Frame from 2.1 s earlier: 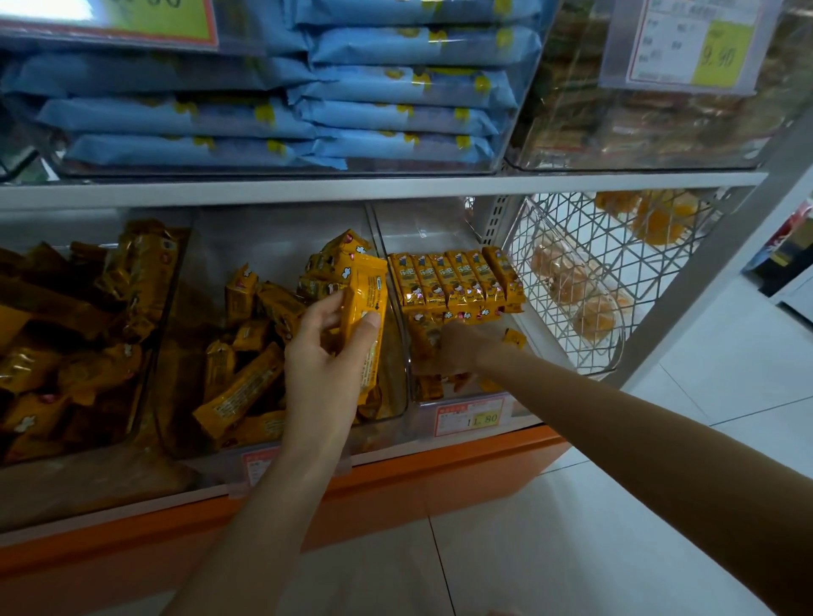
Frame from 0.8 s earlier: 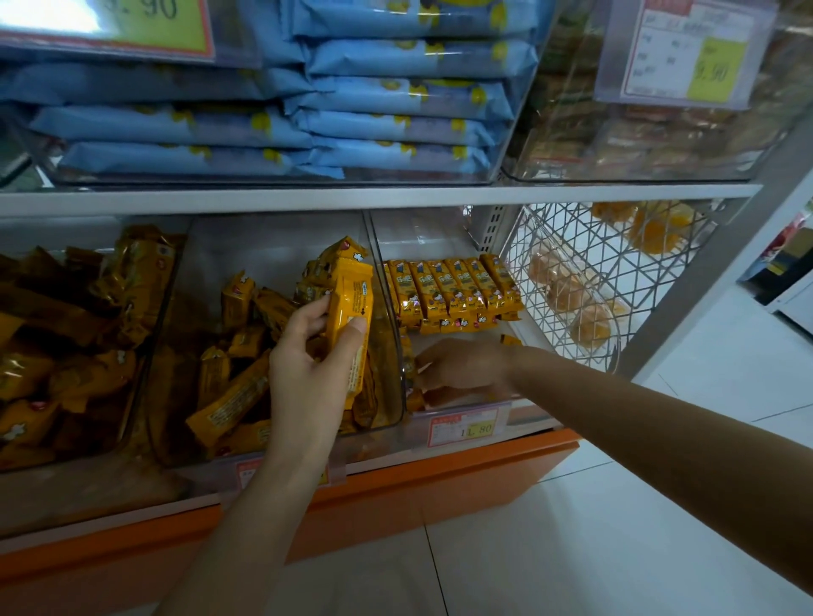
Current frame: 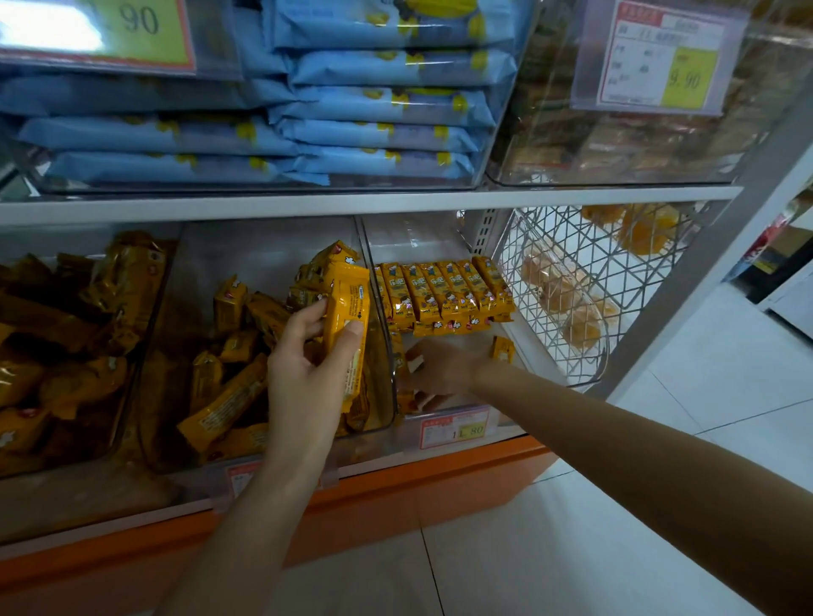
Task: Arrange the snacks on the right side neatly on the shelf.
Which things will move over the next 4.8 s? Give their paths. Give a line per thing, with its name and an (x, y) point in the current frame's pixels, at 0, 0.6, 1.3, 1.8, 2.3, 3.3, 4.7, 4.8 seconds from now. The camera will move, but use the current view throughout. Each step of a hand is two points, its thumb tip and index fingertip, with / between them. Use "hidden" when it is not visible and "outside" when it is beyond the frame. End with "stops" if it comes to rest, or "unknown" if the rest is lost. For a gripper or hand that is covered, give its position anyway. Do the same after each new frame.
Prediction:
yellow snack bar packet: (347, 330) (344, 331) (345, 316) (391, 329) (444, 316) (442, 365) (420, 387) (420, 387)
yellow snack bar packet: (406, 378) (421, 345) (398, 397) (398, 397) (398, 397) (398, 397) hidden hidden
yellow snack bar packet: (502, 352) (502, 352) (502, 352) (502, 352) (502, 352) (502, 352) (455, 322) (449, 314)
left hand: (353, 318)/(335, 293) (352, 317)/(332, 287) (368, 324)/(343, 281) (406, 351)/(389, 288) (414, 368)/(405, 330) (404, 381)/(403, 359) (412, 370)/(413, 337) (418, 361)/(410, 309)
right hand: (386, 382)/(402, 362) (428, 302)/(434, 300) (409, 288)/(401, 293) (432, 297)/(427, 284) (449, 311)/(452, 298) (430, 356)/(454, 373) (445, 327)/(459, 294) (440, 319)/(449, 287)

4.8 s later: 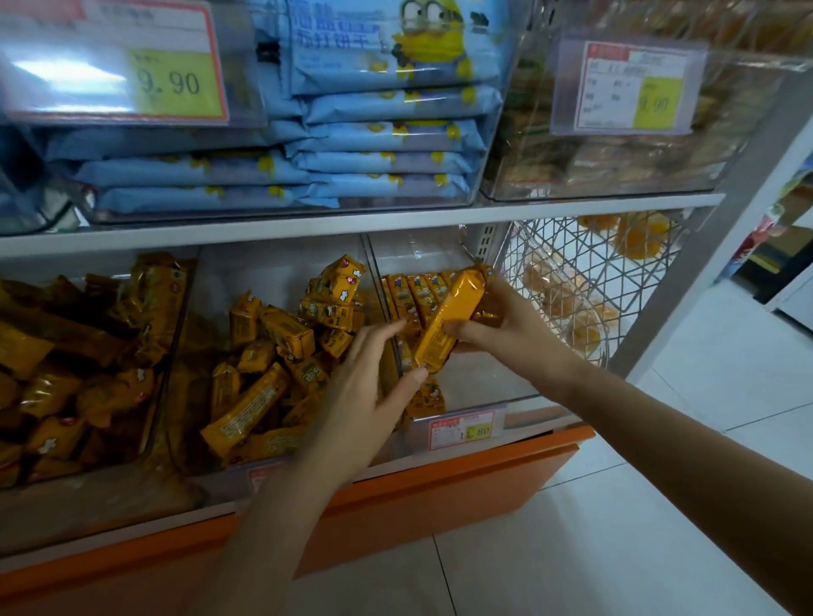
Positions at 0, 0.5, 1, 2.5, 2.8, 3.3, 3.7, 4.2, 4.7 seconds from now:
yellow snack bar packet: (450, 320) (461, 341) (475, 331) hidden hidden hidden hidden (434, 378) (434, 378)
yellow snack bar packet: (245, 410) (245, 410) (245, 410) (244, 391) (241, 385) (204, 335) (282, 345) (299, 340) (314, 339)
yellow snack bar packet: (287, 333) (287, 333) (287, 333) (287, 333) (285, 333) (302, 326) (339, 347) (476, 294) (455, 371)
left hand: (424, 366)/(416, 318) (416, 367)/(428, 325) (413, 366)/(419, 326) (276, 397)/(271, 370) (258, 400)/(255, 347) (238, 352)/(204, 303) (323, 348)/(300, 300) (327, 343)/(298, 312) (338, 350)/(311, 315)
right hand: (444, 326)/(452, 296) (479, 344)/(470, 320) (470, 341)/(474, 332) (323, 334)/(307, 288) (288, 330)/(310, 323) (313, 347)/(313, 332) (338, 367)/(331, 347) (481, 274)/(489, 275) (445, 355)/(454, 350)

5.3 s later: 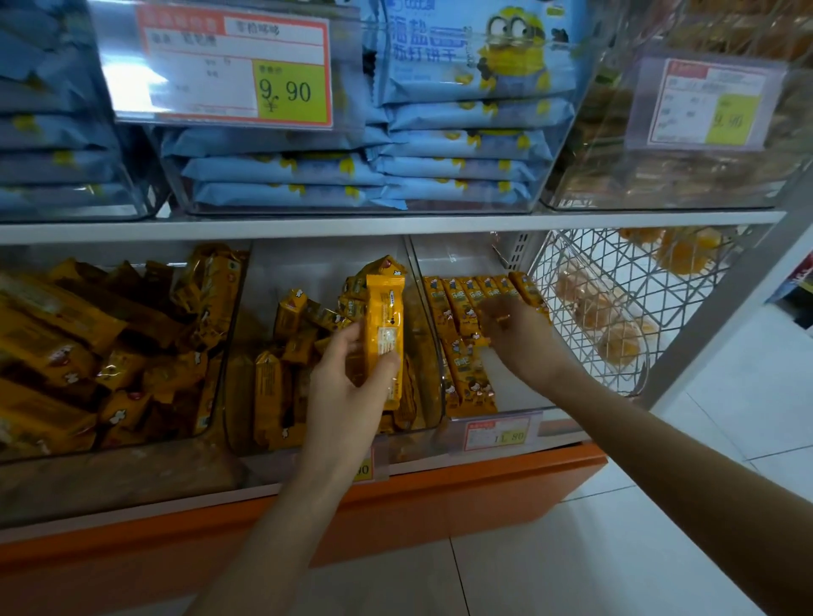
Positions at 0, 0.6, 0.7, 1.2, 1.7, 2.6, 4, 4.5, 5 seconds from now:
yellow snack bar packet: (384, 337) (439, 331) (429, 326) (487, 332) (540, 335) (520, 375) hidden (496, 373) (496, 373)
yellow snack bar packet: (268, 398) (268, 398) (268, 398) (268, 398) (268, 398) (268, 398) hidden (264, 407) (259, 368)
left hand: (394, 350)/(381, 312) (438, 346)/(439, 327) (437, 337)/(434, 317) (439, 351)/(442, 316) (454, 386)/(454, 370) (451, 387)/(451, 371) (313, 369)/(319, 348) (228, 404)/(230, 387) (236, 397)/(236, 365)
right hand: (484, 315)/(479, 309) (426, 372)/(444, 320) (431, 369)/(449, 311) (488, 342)/(489, 321) (522, 318)/(525, 308) (516, 375)/(524, 377) (387, 327)/(363, 305) (248, 378)/(270, 379) (269, 341)/(282, 334)

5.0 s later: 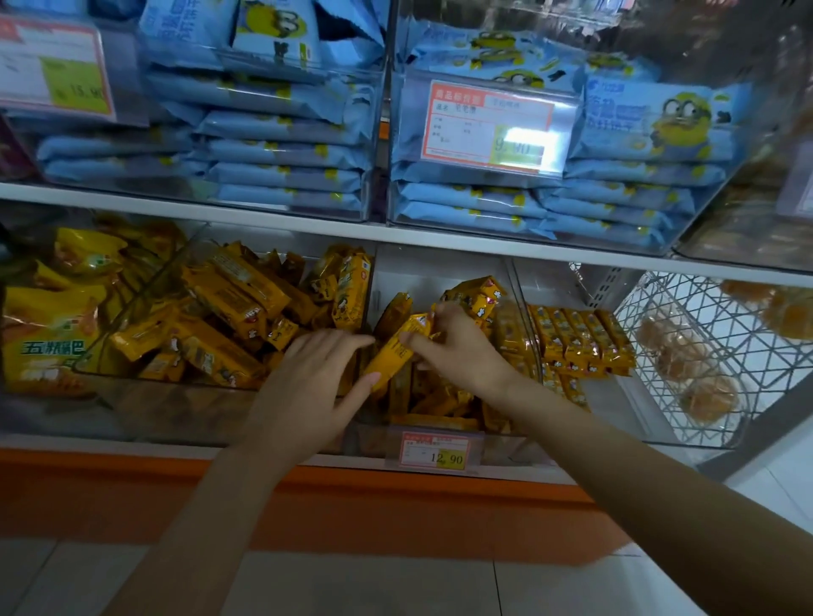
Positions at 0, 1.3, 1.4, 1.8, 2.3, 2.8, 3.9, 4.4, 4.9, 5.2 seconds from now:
yellow snack bar packet: (398, 352) (412, 348) (416, 345) (508, 345) (515, 358) (511, 361) (646, 353) (623, 411) stops
yellow snack bar packet: hidden (494, 362) (497, 372) (589, 365) (617, 368) (603, 411) stops
left hand: (377, 371)/(371, 346) (410, 348)/(398, 323) (423, 343)/(413, 333) (516, 354)/(510, 335) (504, 361)/(508, 336) (506, 361)/(496, 333) (586, 392)/(593, 363) (551, 409)/(542, 404) (536, 409)/(536, 401) (438, 365)/(436, 346)
right hand: (399, 332)/(413, 327) (513, 359)/(507, 359) (520, 374)/(518, 372) (604, 366)/(581, 366) (604, 380)/(612, 376) (599, 412)/(610, 418) (643, 352)/(630, 352) (625, 407)/(626, 405) (609, 380)/(604, 376) (512, 324)/(503, 295)

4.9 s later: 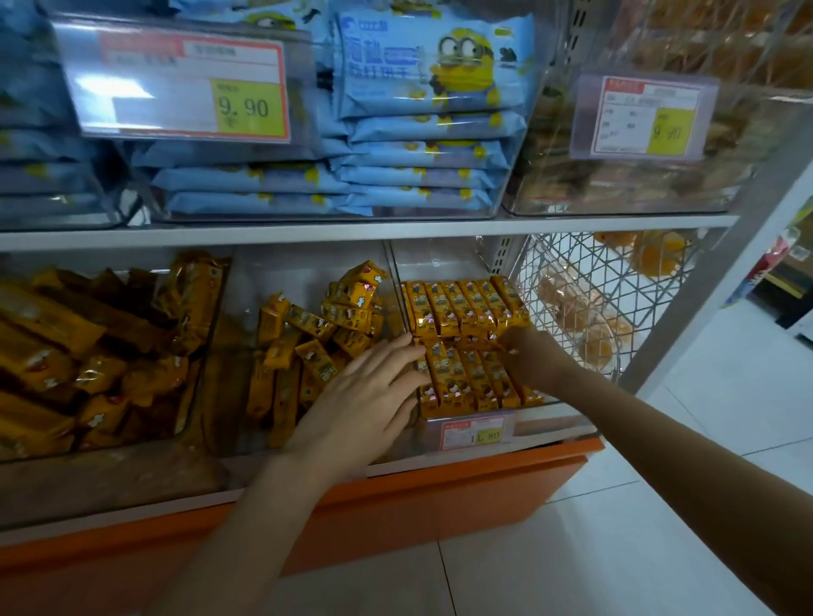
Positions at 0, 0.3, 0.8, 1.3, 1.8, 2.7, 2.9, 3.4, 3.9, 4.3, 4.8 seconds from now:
yellow snack bar packet: (356, 283) (356, 283) (344, 289) (257, 322) (194, 329) (247, 336) (294, 335) (394, 314) (402, 320) (425, 329) (483, 336)
yellow snack bar packet: (348, 315) (348, 315) (348, 315) (348, 319) (347, 323) (288, 327) (333, 332) (538, 327) (541, 373) stops
left hand: (415, 398)/(421, 388) (293, 375)/(298, 352) (237, 392)/(243, 381) (215, 340)/(233, 318) (184, 332)/(165, 314) (243, 338)/(216, 312) (294, 343)/(268, 309) (398, 317)/(376, 286) (409, 326)/(388, 294) (430, 325)/(417, 303) (418, 374)/(423, 346)
right hand: (500, 348)/(498, 344) (379, 312)/(366, 282) (357, 291)/(357, 275) (257, 364)/(275, 322) (334, 324)/(344, 285) (288, 377)/(307, 354) (314, 383)/(336, 339) (553, 336)/(558, 336) (537, 360)/(534, 359) (451, 326)/(430, 328) (480, 328)/(491, 324)

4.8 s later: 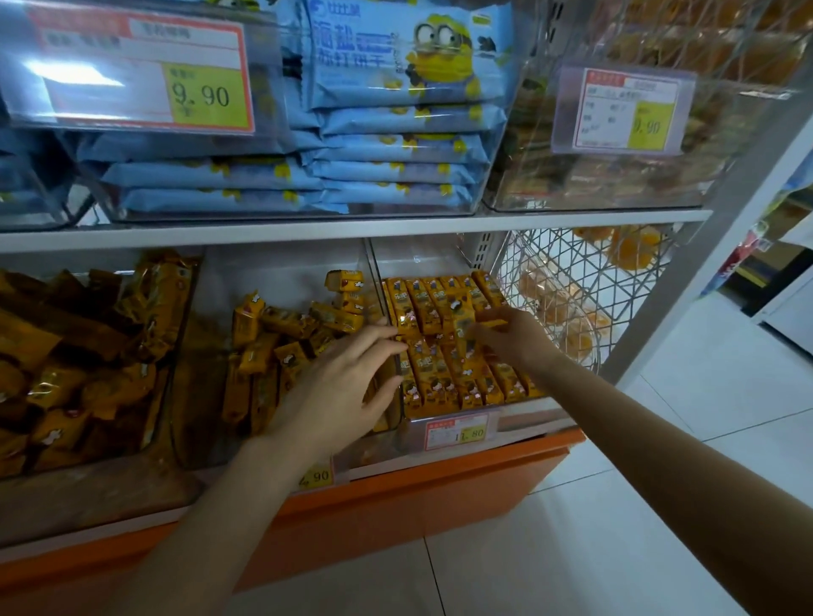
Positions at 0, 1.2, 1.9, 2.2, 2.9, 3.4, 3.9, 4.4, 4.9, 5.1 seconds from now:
yellow snack bar packet: (293, 361) (293, 361) (319, 373) (293, 345) (259, 373) (304, 374) (336, 374) (335, 372) (340, 377) (339, 380)
yellow snack bar packet: hidden hidden hidden hidden (297, 338) (465, 329) (471, 361) (447, 368) (446, 367) (450, 354)
left hand: (399, 374)/(404, 345) (255, 383)/(260, 356) (201, 402)/(208, 390) (201, 402)/(210, 391) (265, 351)/(267, 335) (305, 349)/(309, 341) (335, 351)/(336, 349) (337, 350)/(337, 348) (340, 357)/(339, 349) (342, 358)/(341, 348)
right hand: (461, 325)/(472, 321) (367, 329)/(352, 309) (296, 385)/(318, 331) (288, 373)/(308, 320) (290, 369)/(293, 316) (454, 324)/(482, 318) (460, 355)/(479, 376) (446, 372)/(424, 316) (442, 381)/(427, 313) (440, 352)/(442, 313)

